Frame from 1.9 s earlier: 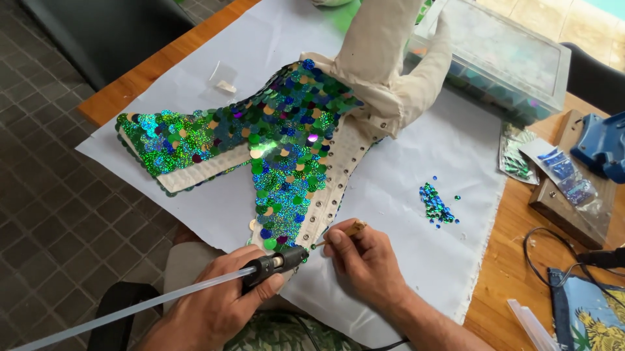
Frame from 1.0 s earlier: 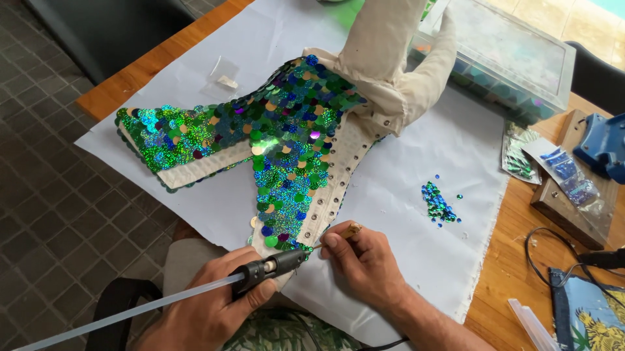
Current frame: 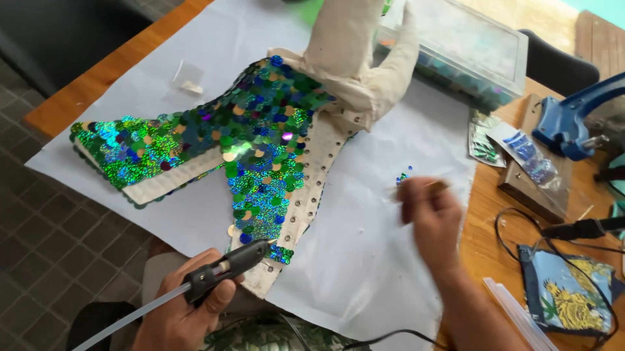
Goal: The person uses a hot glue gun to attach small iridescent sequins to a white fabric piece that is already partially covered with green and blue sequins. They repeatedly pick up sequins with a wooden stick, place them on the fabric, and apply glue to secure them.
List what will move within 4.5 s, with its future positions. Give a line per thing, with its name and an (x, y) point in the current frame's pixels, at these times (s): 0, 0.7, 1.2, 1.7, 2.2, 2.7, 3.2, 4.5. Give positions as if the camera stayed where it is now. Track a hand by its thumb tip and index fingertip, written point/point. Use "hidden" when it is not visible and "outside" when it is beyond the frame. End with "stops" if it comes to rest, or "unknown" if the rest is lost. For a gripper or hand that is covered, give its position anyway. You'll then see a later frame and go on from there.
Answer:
black hot glue gun: (225, 268) (222, 266) (227, 259) (243, 261) (244, 261) (245, 263) (245, 264) (237, 267)
thin wooden stick: (422, 190) (439, 179) (440, 185) (337, 223) (326, 228) (326, 230) (320, 234) (309, 239)
small blue sequin: hidden hidden hidden (309, 240) (298, 243) (298, 244) (293, 245) (278, 245)
left hand: (226, 280)/(233, 253) (226, 281)/(239, 267) (234, 265)/(216, 287) (249, 269)/(237, 285) (252, 268)/(240, 283) (253, 270)/(242, 282) (255, 272)/(236, 288) (243, 274)/(230, 293)
right hand: (415, 183)/(408, 190) (435, 174)/(427, 182) (434, 174)/(422, 185) (329, 220)/(323, 233) (317, 226)/(312, 247) (317, 226)/(313, 247) (312, 233)/(305, 242) (300, 240)/(289, 238)

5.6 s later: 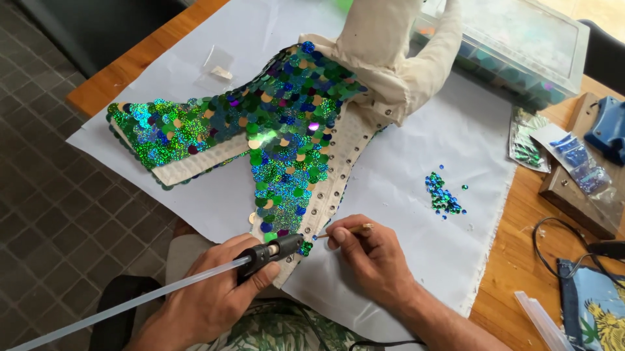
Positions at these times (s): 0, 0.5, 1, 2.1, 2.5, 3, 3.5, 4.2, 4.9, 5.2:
black hot glue gun: (270, 253) (272, 251) (254, 248) (247, 249) (249, 249) (247, 247) (246, 248) (268, 252) stops
thin wooden stick: (345, 231) (343, 232) (333, 233) (329, 233) (326, 236) (322, 241) (326, 237) (335, 234) (334, 236) (330, 237)
left hand: (277, 261)/(262, 275) (283, 261)/(272, 270) (261, 256)/(246, 275) (254, 257)/(241, 277) (255, 257)/(238, 277) (251, 253)/(241, 269) (250, 254)/(240, 272) (275, 261)/(263, 272) (276, 265)/(263, 275) (271, 261)/(252, 278)
right hand: (339, 230)/(328, 236) (337, 232)/(327, 234) (326, 232)/(316, 234) (319, 234)/(309, 229) (314, 236)/(305, 229) (311, 240)/(300, 234) (316, 236)/(303, 229) (329, 233)/(320, 235) (326, 234)/(316, 234) (320, 237)/(312, 236)

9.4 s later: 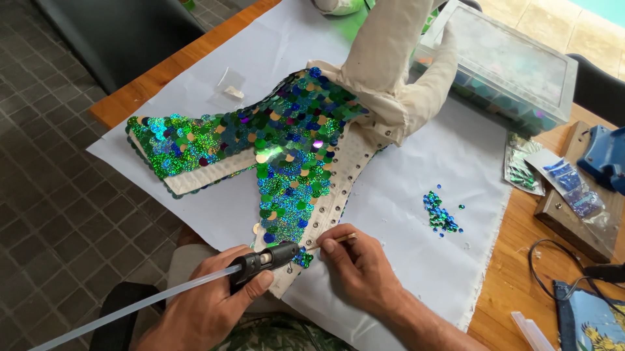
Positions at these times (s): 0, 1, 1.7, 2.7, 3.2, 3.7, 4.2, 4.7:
black hot glue gun: (264, 260) (261, 263) (263, 288) (252, 286) (246, 268) (276, 261) (281, 264) (276, 267)
thin wooden stick: (331, 242) (333, 245) (545, 206) (480, 236) (383, 252) (349, 251) (349, 250) (343, 252)
small green sequin: hidden hidden hidden hidden (347, 247) (317, 250) (318, 250) (314, 252)
left hand: (269, 270)/(261, 279) (269, 272)/(253, 286) (269, 291)/(256, 309) (256, 300)/(267, 293) (253, 272)/(237, 290) (282, 270)/(267, 281) (291, 275)/(273, 283) (284, 278)/(262, 289)
right hand: (326, 241)/(318, 244) (327, 244)/(320, 245) (575, 206)/(574, 243) (469, 229)/(462, 229) (376, 254)/(370, 251) (340, 250)/(335, 251) (342, 251)/(335, 251) (336, 254)/(327, 250)

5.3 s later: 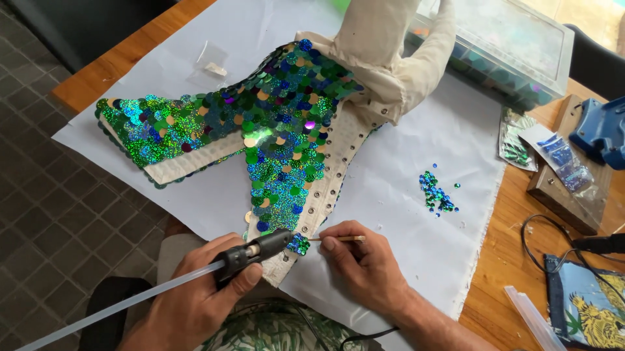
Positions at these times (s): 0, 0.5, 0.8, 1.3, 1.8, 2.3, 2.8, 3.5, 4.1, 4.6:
black hot glue gun: (252, 253) (245, 258) (238, 263) (242, 258) (242, 254) (262, 252) (278, 249) (277, 253) (244, 247) (236, 254)
thin wooden stick: (336, 239) (337, 238) (394, 229) (481, 214) (476, 213) (426, 220) (362, 228) (347, 236) (338, 239) (346, 234)
small green sequin: hidden hidden hidden hidden hidden (385, 220) (329, 234) (316, 237) (307, 240) hidden
left hand: (259, 262)/(238, 280) (252, 266)/(241, 285) (244, 269)/(254, 280) (248, 267)/(236, 277) (246, 269)/(260, 265) (270, 262)/(249, 277) (288, 260)/(276, 265) (288, 262)/(270, 272) (249, 258)/(249, 277) (239, 265)/(254, 259)
right hand: (327, 241)/(319, 237) (332, 239)/(322, 235) (430, 207)/(426, 222) (473, 207)/(467, 212) (466, 207)/(460, 210) (420, 217)/(414, 222) (357, 225)/(350, 234) (340, 237)/(330, 233) (330, 241)/(321, 236) (341, 236)/(330, 236)

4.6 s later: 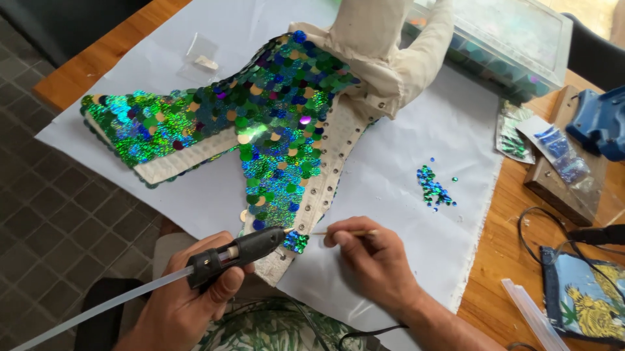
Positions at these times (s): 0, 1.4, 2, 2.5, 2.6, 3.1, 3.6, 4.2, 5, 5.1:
black hot glue gun: (232, 255) (220, 247) (256, 240) (259, 242) (259, 242) (259, 240) (248, 245) (226, 254) stops
thin wooden stick: (344, 233) (472, 184) (357, 223) (326, 224) (327, 224) (325, 226) (320, 229) (468, 190) (487, 185) (492, 186)
small blue sequin: hidden hidden (323, 226) (297, 231) (298, 231) (297, 231) hidden hidden hidden hidden
left hand: (236, 268)/(251, 260) (217, 265)/(212, 221) (262, 250)/(254, 253) (267, 250)/(251, 263) (267, 251)/(249, 265) (266, 252)/(256, 259) (255, 255)/(239, 272) (231, 268)/(247, 266) (237, 270)/(249, 255) (231, 271)/(230, 230)
right hand: (340, 234)/(328, 235) (469, 178)/(460, 182) (355, 220)/(346, 232) (319, 222)/(312, 226) (319, 223)/(312, 227) (316, 226)/(309, 227) (309, 229)/(304, 233) (465, 184)/(459, 188) (481, 178)/(476, 182) (490, 181)/(484, 180)

